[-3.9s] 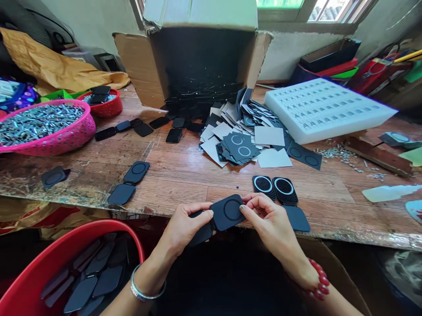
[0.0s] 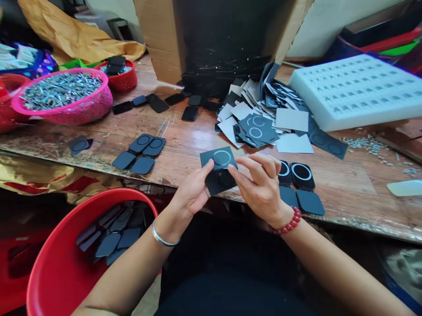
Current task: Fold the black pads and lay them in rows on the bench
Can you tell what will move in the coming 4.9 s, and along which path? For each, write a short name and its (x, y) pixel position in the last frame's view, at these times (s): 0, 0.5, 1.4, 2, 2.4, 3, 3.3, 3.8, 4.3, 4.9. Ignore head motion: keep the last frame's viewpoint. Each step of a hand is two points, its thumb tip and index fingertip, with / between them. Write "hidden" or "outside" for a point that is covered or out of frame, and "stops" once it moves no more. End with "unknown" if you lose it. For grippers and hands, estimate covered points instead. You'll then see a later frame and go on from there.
black hinged pad with ring: (285, 183) (285, 183) (285, 183) (285, 183) (285, 183) (285, 183) (285, 183) (285, 183) (285, 183) (261, 180)
sticker backing sheet: (220, 170) (210, 161) (251, 189) (360, 286) outside hidden hidden hidden hidden hidden
black ring-embossed sticker: (222, 180) (238, 182) (205, 199) (240, 225) (215, 219) (190, 220) (185, 212) (225, 225) (256, 229) (257, 207)
black ring-embossed sticker: (218, 159) (204, 150) (257, 173) hidden hidden (364, 292) (353, 284) (286, 206) (286, 205) (314, 171)
left hand: (217, 159)/(227, 162) (216, 161)/(214, 161) (243, 185)/(240, 185) (272, 232)/(273, 231) (227, 220)/(224, 216) (203, 216)/(201, 215) (195, 202)/(193, 199) (280, 223)/(279, 206) (276, 212)/(284, 201) (261, 193)/(271, 174)
right hand: (237, 175)/(227, 170) (250, 189)/(253, 181) (267, 164)/(265, 173) (381, 269)/(379, 282) (345, 275)/(353, 289) (361, 263)/(336, 265) (378, 269)/(345, 263) (308, 233)/(304, 225) (308, 198)/(303, 202) (333, 167)/(326, 176)

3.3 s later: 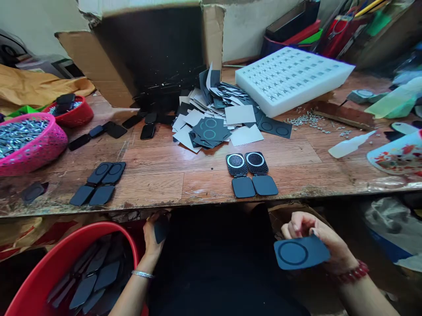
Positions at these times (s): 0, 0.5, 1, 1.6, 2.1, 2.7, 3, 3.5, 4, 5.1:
black hinged pad with ring: (240, 176) (240, 176) (240, 176) (220, 179) (190, 186) (188, 192) stops
black ring-embossed sticker: (160, 230) (162, 235) (211, 227) (218, 205) (155, 191) (157, 195) stops
black ring-embossed sticker: (301, 252) (216, 200) (223, 197) (250, 157) (205, 169) (199, 176) (198, 177) (199, 178) stops
left hand: (168, 217)/(169, 214) (208, 218)/(217, 200) (227, 205)/(232, 193) (222, 190)/(224, 170) (188, 182)/(189, 177) (186, 182)/(191, 179) (187, 182)/(192, 178) (186, 183)/(193, 179) (187, 183)/(193, 179) (189, 183)/(196, 180)
right hand: (311, 232)/(297, 234) (237, 219)/(232, 213) (239, 186)/(237, 190) (260, 151)/(263, 160) (211, 161)/(219, 171) (203, 168)/(211, 176) (201, 169)/(209, 176) (203, 169)/(211, 176) (204, 169)/(212, 177) (205, 170)/(214, 178)

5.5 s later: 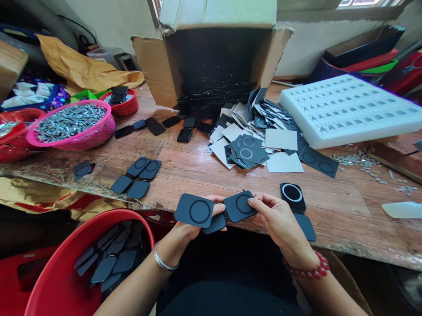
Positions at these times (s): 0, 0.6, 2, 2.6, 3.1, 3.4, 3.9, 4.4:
black hinged pad with ring: (225, 215) (225, 215) hidden (130, 177) stops
black hinged pad with ring: (298, 212) (298, 212) (298, 212) (298, 212) (239, 189) (224, 184) (221, 196) (222, 211)
black ring-embossed sticker: (194, 211) (197, 216) hidden (227, 208) (222, 209) (214, 213) (221, 222) (239, 205)
black ring-embossed sticker: (240, 205) (239, 206) hidden (138, 167) stops
right hand: (247, 198)/(252, 206) (250, 199)/(251, 208) (257, 210)/(259, 221) (304, 239)/(291, 218) (257, 219)/(253, 221) (229, 209)/(228, 218) (243, 218)/(244, 228) (249, 200)/(252, 205)

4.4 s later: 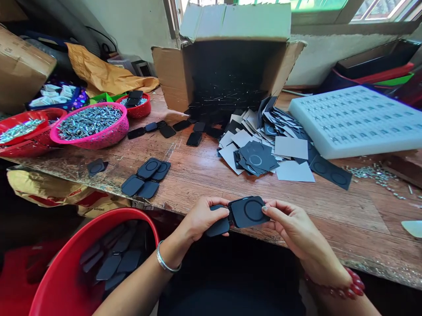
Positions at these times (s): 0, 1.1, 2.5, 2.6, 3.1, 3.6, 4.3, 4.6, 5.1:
black hinged pad with ring: (230, 217) (230, 218) (229, 219) (230, 219) (227, 221) (133, 174) (129, 171) stops
black ring-embossed sticker: (249, 212) (249, 213) (245, 212) (247, 212) (240, 213) (139, 163) hidden hidden hidden
left hand: (233, 214)/(235, 209) (237, 215)/(238, 211) (238, 212)/(237, 208) (237, 213)/(238, 209) (230, 215)/(236, 213) (128, 164)/(128, 165) (228, 194)/(231, 189) (230, 195)/(235, 188) (206, 152)/(202, 144)
right hand: (261, 207)/(263, 212) (259, 208)/(265, 217) (258, 206)/(261, 217) (260, 207)/(263, 219) (246, 193)/(249, 211) (247, 203)/(246, 216) (319, 160)/(314, 163) (271, 167)/(271, 161) (255, 173)/(258, 158)

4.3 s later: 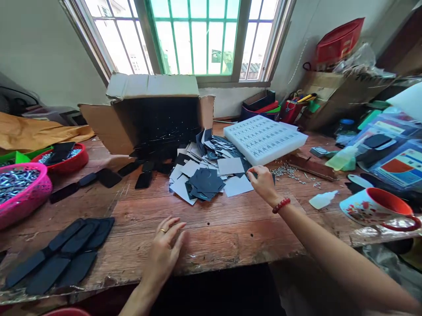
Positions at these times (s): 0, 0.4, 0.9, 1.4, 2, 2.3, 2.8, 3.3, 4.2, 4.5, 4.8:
plain black hinged pad: (145, 176) (145, 176) (145, 176) (147, 185) (167, 226) (167, 226) (167, 226) (169, 231) (200, 223) stops
plain black hinged pad: (108, 177) (108, 177) (108, 177) (108, 177) (97, 179) (116, 180) (142, 219) (143, 225) (153, 216) stops
plain black hinged pad: (76, 186) (76, 186) (76, 186) (76, 186) (76, 186) (81, 184) (114, 209) (128, 215) (147, 237) stops
left hand: (182, 232)/(185, 225) (186, 231)/(190, 221) (155, 193)/(151, 185) (151, 196)/(144, 189) (117, 174)/(106, 168) (120, 172)/(111, 171) (151, 212)/(149, 198) (146, 227)/(145, 208) (92, 245)/(84, 235) (73, 258)/(87, 235) (74, 259)/(95, 232)
right hand: (247, 173)/(245, 177) (218, 189)/(217, 183) (207, 199)/(208, 183) (211, 197)/(211, 185) (211, 200)/(210, 185) (209, 199)/(208, 185) (208, 198)/(209, 184) (160, 258)/(157, 234) (198, 255)/(194, 247) (187, 259)/(184, 255) (184, 259)/(182, 256)

